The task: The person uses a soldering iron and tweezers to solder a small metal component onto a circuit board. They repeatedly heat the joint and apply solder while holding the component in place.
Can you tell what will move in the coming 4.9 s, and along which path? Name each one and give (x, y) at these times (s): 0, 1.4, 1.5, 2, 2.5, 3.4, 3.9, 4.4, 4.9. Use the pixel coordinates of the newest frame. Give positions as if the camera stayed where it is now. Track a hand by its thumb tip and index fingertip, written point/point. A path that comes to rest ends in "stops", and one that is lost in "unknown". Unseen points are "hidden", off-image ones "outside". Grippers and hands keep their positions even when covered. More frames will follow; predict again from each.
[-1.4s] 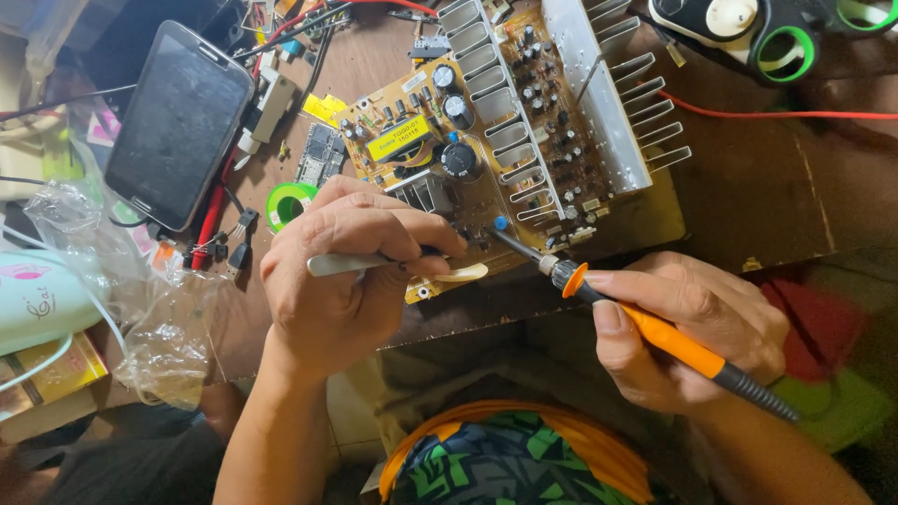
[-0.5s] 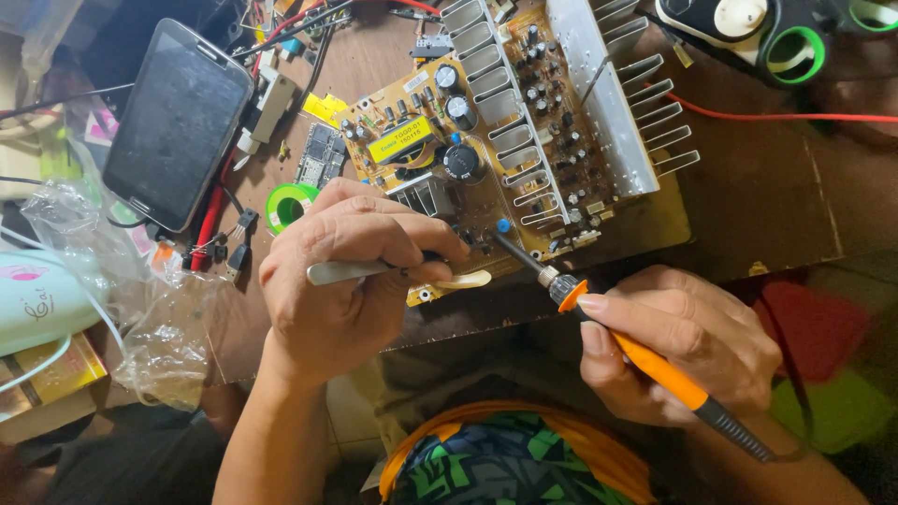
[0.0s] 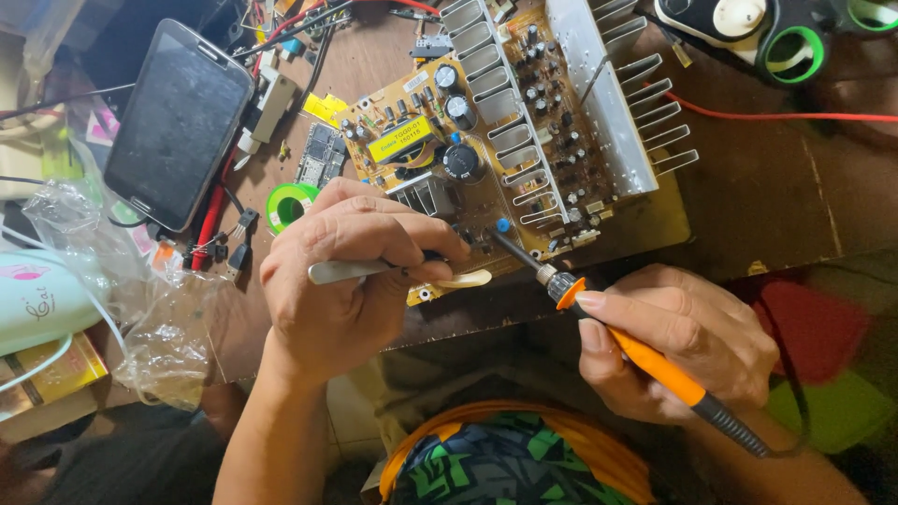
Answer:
orange and black soldering iron: (617, 335) (618, 335) (617, 335) (639, 339) (646, 341) (656, 342) stops
left hand: (431, 232)/(411, 286) (423, 227)/(420, 279) (437, 236)/(418, 280) (431, 235)/(416, 280) (429, 226)/(421, 279) (439, 238)/(414, 273) (442, 237)/(412, 273) (444, 246)/(416, 269) (444, 242)/(424, 267)
right hand: (593, 323)/(592, 300) (598, 321)/(594, 295) (596, 319)/(591, 296) (619, 325)/(617, 301) (632, 324)/(629, 303) (645, 330)/(650, 302) stops

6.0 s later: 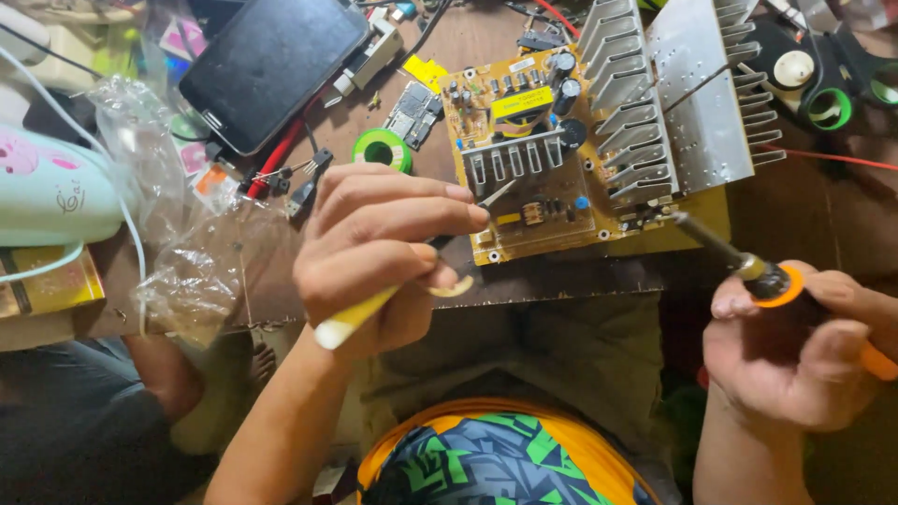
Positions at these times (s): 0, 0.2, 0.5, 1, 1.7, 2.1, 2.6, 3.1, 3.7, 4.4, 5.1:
orange and black soldering iron: (800, 303) (855, 295) (737, 227) (708, 212) (668, 205) (650, 208) (631, 213) (633, 212) (620, 214) (634, 211) (626, 209)
metal tweezers: (415, 262) (442, 302) (412, 313) (459, 237) stops
left hand: (447, 277)/(431, 281) (470, 320)/(454, 296) (432, 272)/(431, 223) (486, 195)/(480, 161) (452, 165)/(467, 165) (443, 157)/(471, 161) (441, 156)/(473, 158) (442, 162)/(468, 161) (444, 162)/(473, 162) (450, 156)/(467, 164) (455, 165)/(466, 166)
right hand: (841, 334)/(827, 300) (830, 391)/(769, 292) (612, 239)/(666, 241) (601, 230)/(644, 254) (597, 221)/(631, 244) (590, 218)/(606, 245) (614, 206)/(596, 247) (608, 207)/(599, 246) (608, 211)/(586, 249) (618, 197)/(600, 241) (615, 203)/(592, 244)

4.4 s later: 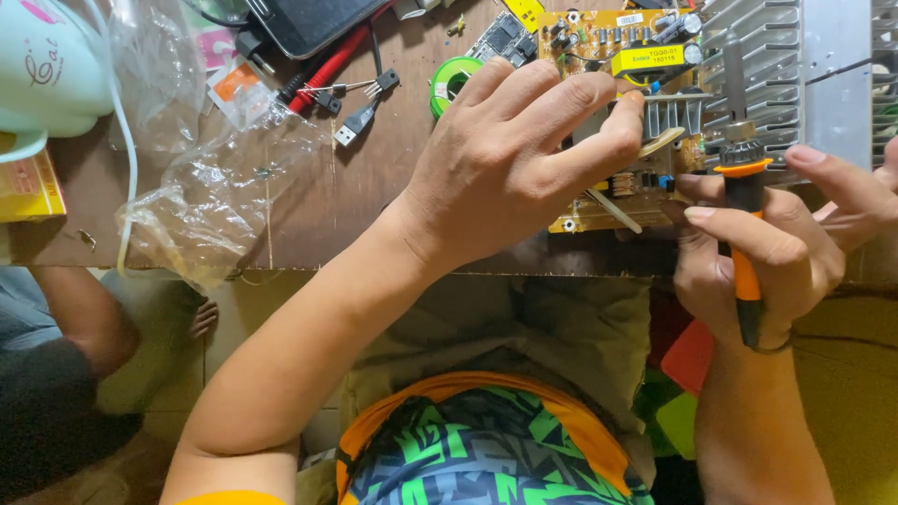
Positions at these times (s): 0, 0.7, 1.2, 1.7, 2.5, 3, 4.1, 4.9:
orange and black soldering iron: (744, 192) (732, 189) (731, 190) (733, 193) (723, 200) (726, 201) (730, 198) (723, 201)
metal tweezers: (588, 191) (589, 192) (588, 191) (585, 192) (526, 251) (564, 222) (628, 200) (662, 211)
left hand: (611, 95)/(629, 108) (616, 106)/(625, 111) (617, 105)/(619, 115) (622, 108)/(618, 118) (515, 338)/(612, 149) (592, 223)/(597, 202) (655, 191)/(646, 183) (685, 195)/(685, 189)
right hand: (721, 176)/(699, 220) (716, 182)/(688, 222) (710, 186)/(686, 218) (709, 185)/(693, 224) (741, 215)/(675, 234) (697, 229)/(682, 224) (711, 212)/(686, 228) (695, 207)/(680, 227)

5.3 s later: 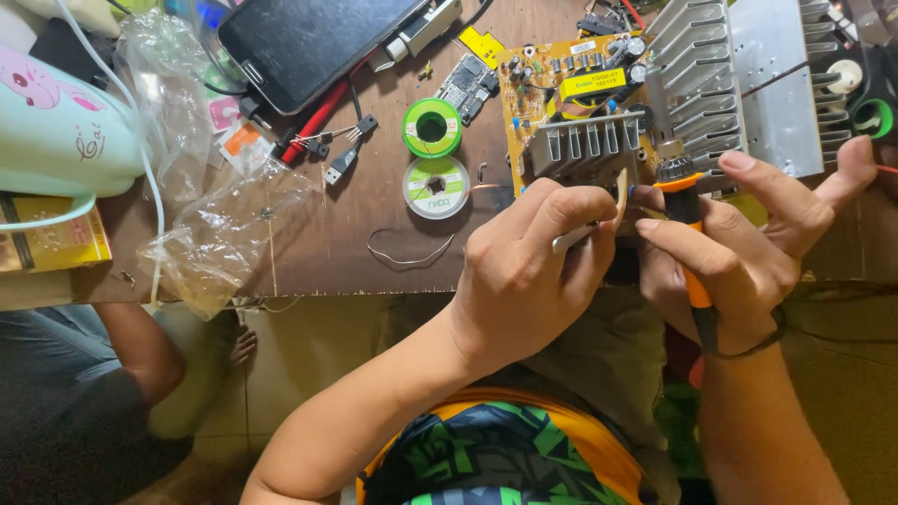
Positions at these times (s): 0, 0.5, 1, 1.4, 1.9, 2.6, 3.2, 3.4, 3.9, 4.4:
orange and black soldering iron: (682, 208) (795, 226) (811, 242) (813, 248) (803, 293) (810, 291) (813, 288) (797, 270) (773, 275) (767, 276)
metal tweezers: (596, 224) (585, 241) (601, 280) (608, 260) (633, 262) (622, 258) (589, 262) (575, 263) (554, 285) (550, 272)
small U-shaped metal wire: hidden hidden hidden hidden hidden hidden (703, 244) (699, 250) (693, 268) (688, 266)
left hand: (604, 212)/(606, 212) (619, 216)/(608, 227) (628, 243)/(623, 261) (641, 220)/(634, 234) (656, 224)/(658, 241) (644, 218)/(640, 231) (607, 252)/(577, 251) (594, 254)/(558, 256) (585, 274)/(542, 273) (573, 268)/(533, 255)
right hand: (658, 220)/(645, 238) (724, 252)/(751, 252) (749, 277)/(772, 265) (761, 285)/(773, 273) (820, 341)/(801, 292) (786, 276)/(773, 260) (706, 312)/(792, 298) (681, 303)/(776, 280) (682, 304)/(748, 293) (684, 299)/(738, 294)

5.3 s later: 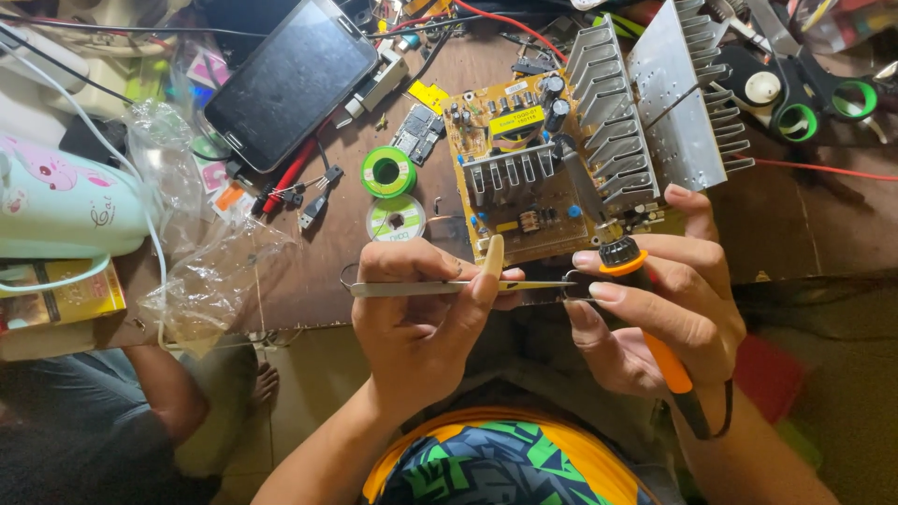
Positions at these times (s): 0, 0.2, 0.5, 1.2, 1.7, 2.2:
orange and black soldering iron: (634, 288) (685, 285) (735, 309) (708, 323) (723, 306) (712, 279)
metal tweezers: (460, 286) (465, 273) (522, 235) (567, 217) (562, 194) (499, 206)
small U-shaped metal wire: (571, 282) (565, 258) (574, 247) (594, 224) (608, 209) (600, 239)
left hand: (486, 286)/(450, 275) (497, 265)/(460, 263) (552, 216)/(539, 214) (579, 199)/(581, 198) (583, 189)/(584, 173) (522, 208)/(484, 178)
right hand: (582, 306)/(609, 298) (616, 313)/(668, 299) (680, 332)/(717, 321) (695, 313)/(684, 294) (710, 289)/(691, 277) (671, 301)/(669, 291)

